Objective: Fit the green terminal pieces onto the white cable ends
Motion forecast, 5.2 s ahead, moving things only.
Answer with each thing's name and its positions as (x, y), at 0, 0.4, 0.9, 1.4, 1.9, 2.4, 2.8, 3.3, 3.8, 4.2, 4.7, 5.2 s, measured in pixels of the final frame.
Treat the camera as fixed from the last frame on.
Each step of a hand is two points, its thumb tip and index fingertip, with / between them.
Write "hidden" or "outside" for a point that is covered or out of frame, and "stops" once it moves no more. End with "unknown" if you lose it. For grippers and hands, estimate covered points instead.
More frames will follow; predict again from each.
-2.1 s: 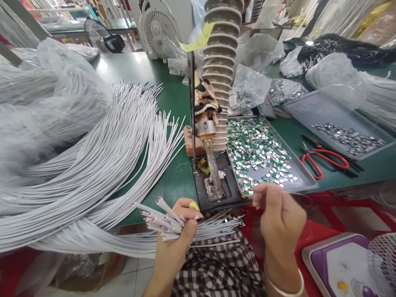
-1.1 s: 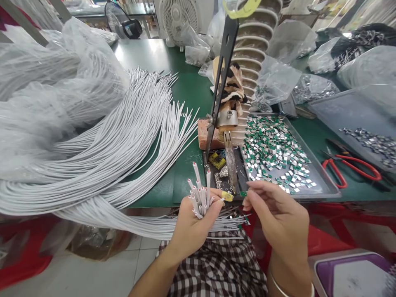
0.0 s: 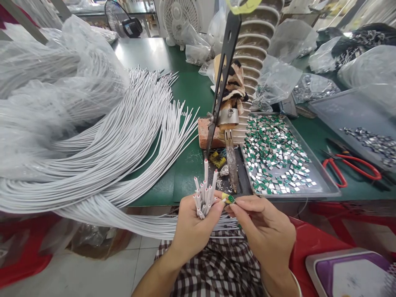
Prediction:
bunch of white cables: (205, 198) (208, 200) (207, 196) (213, 190) (210, 190) (220, 198) (210, 186) (207, 184) (211, 190) (219, 216) (220, 228) (197, 207)
thin solder wire: hidden hidden (292, 197) (282, 219) (280, 218) (282, 219) (286, 227) (280, 225) (290, 219) (281, 236) (280, 223) (281, 222)
green terminal piece: (230, 199) (237, 208) (236, 203) (238, 198) (238, 199) (237, 202) (231, 195) (231, 190) (233, 196) (237, 248) hidden hidden
left hand: (189, 201)/(192, 208) (189, 204)/(190, 213) (188, 199)/(189, 208) (191, 195)/(191, 207) (192, 196)/(192, 206) (198, 206)/(194, 214) (196, 201)/(193, 212) (197, 194)/(193, 206) (197, 201)/(193, 211) (199, 221)/(200, 233) (198, 227)/(197, 235) (186, 206)/(188, 212)
right hand: (201, 209)/(205, 208) (208, 172)/(228, 161) (240, 189)/(228, 181) (216, 206)/(218, 205) (218, 210)/(220, 208) (209, 202)/(206, 203) (221, 208)/(215, 199) (215, 206)/(213, 200) (222, 202)/(215, 188) (206, 223)/(205, 215) (212, 221)/(204, 235) (227, 173)/(221, 171)

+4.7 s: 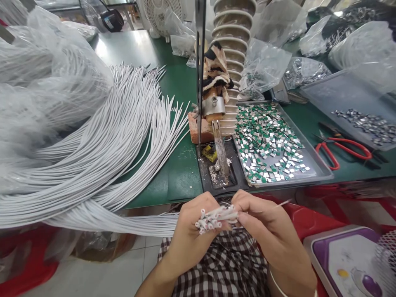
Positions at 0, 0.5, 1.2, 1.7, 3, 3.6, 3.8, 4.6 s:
bunch of white cables: (215, 218) (192, 200) (207, 188) (206, 183) (213, 187) (201, 175) (200, 179) (212, 210)
thin solder wire: (272, 208) (273, 207) (275, 205) (274, 205) (264, 202) (272, 207) (271, 208) (268, 227)
green terminal piece: hidden hidden (229, 185) (234, 185) (230, 189) (226, 180) (223, 179) hidden
left hand: (193, 219)/(193, 227) (180, 199)/(184, 205) (188, 192)/(192, 203) (188, 190)/(190, 201) (191, 195)/(189, 209) (190, 187)/(186, 202) (189, 191)/(187, 204) (190, 217)/(194, 224)
right hand: (206, 211)/(199, 226) (221, 163)/(215, 161) (199, 195)/(202, 193) (218, 201)/(212, 196) (206, 193)/(197, 191) (208, 196)/(205, 190) (211, 199)/(205, 195) (193, 213)/(189, 214)

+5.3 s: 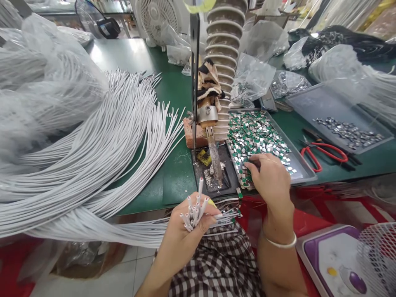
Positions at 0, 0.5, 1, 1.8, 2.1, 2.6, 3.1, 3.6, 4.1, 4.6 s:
bunch of white cables: (194, 213) (196, 205) (197, 191) (197, 183) (195, 187) (196, 183) (189, 179) (197, 196) (202, 219) (201, 208)
thin solder wire: hidden hidden (260, 207) (256, 203) (259, 205) (266, 199) (253, 201) (262, 203) (260, 222) (255, 217)
green terminal piece: hidden (243, 162) (219, 187) (222, 182) (220, 187) (215, 181) (214, 179) (218, 194) hidden hidden
left hand: (178, 213)/(184, 217) (183, 211)/(184, 211) (180, 195)/(186, 203) (180, 188)/(185, 199) (179, 191)/(183, 204) (180, 192)/(178, 207) (181, 191)/(181, 204) (181, 203)/(185, 211) (184, 217)/(188, 227) (185, 213)/(185, 221)
right hand: (214, 164)/(216, 163) (213, 163)/(214, 166) (193, 192)/(190, 190) (199, 191)/(195, 186) (207, 200)/(199, 198) (207, 194)/(198, 187) (198, 196)/(195, 190) (199, 200)/(197, 198) (192, 217)/(188, 216) (195, 211)/(189, 218)

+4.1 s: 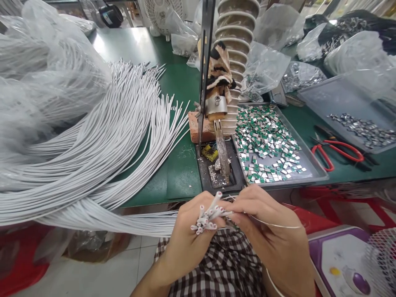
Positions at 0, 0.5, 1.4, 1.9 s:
bunch of white cables: (209, 217) (207, 206) (204, 189) (204, 188)
thin solder wire: (273, 224) (268, 218) (277, 191) (266, 207)
left hand: (190, 215)/(193, 225) (190, 211)/(190, 218) (185, 191)/(182, 209) (185, 190)/(186, 203)
right hand: (199, 215)/(195, 214) (201, 209)/(196, 215) (209, 184)/(208, 186) (201, 194)/(200, 190)

